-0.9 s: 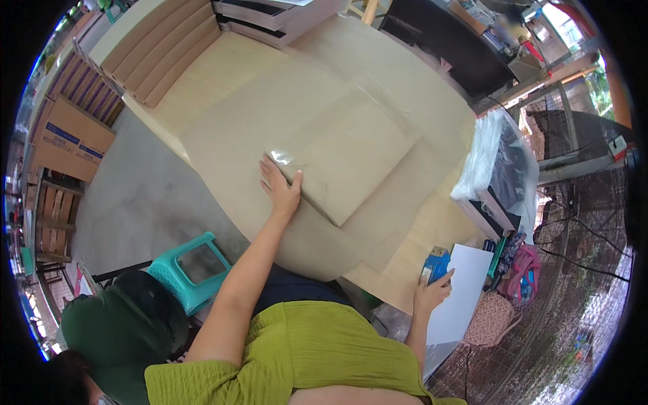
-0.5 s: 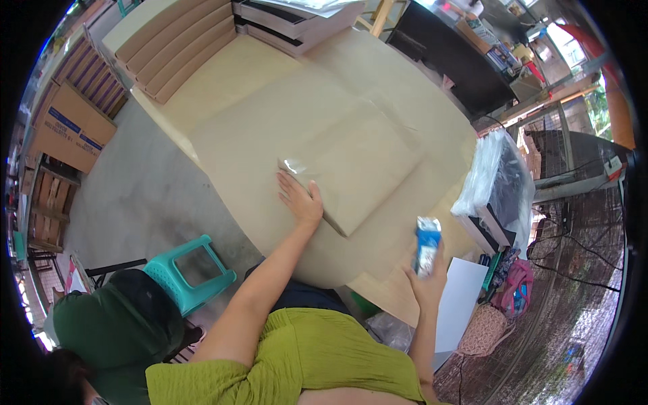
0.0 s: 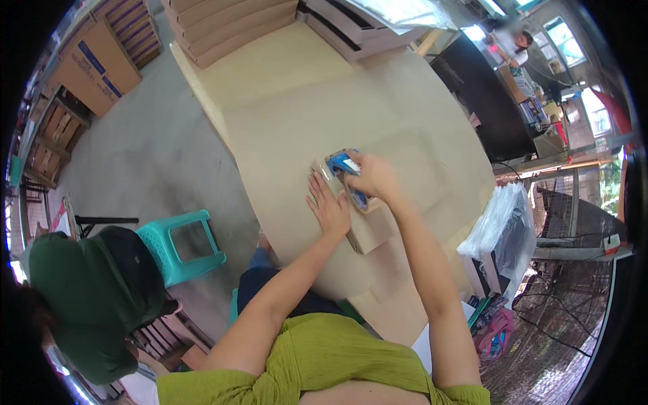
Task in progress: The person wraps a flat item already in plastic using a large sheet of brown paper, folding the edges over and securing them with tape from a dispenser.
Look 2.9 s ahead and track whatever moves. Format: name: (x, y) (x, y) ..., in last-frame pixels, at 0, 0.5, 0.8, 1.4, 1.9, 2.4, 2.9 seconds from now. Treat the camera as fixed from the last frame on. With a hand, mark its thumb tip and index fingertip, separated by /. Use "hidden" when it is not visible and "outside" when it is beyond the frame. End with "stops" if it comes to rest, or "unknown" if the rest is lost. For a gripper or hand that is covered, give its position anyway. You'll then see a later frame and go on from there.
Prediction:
blue tape dispenser: (348, 177) (369, 203) (400, 253) (411, 283) (422, 288) stops
right hand: (350, 179)/(349, 158) (372, 207)/(363, 180) (402, 260)/(398, 239) (406, 278)/(404, 270) (375, 262)/(409, 247) (367, 251)/(404, 250) (363, 246)/(396, 248)

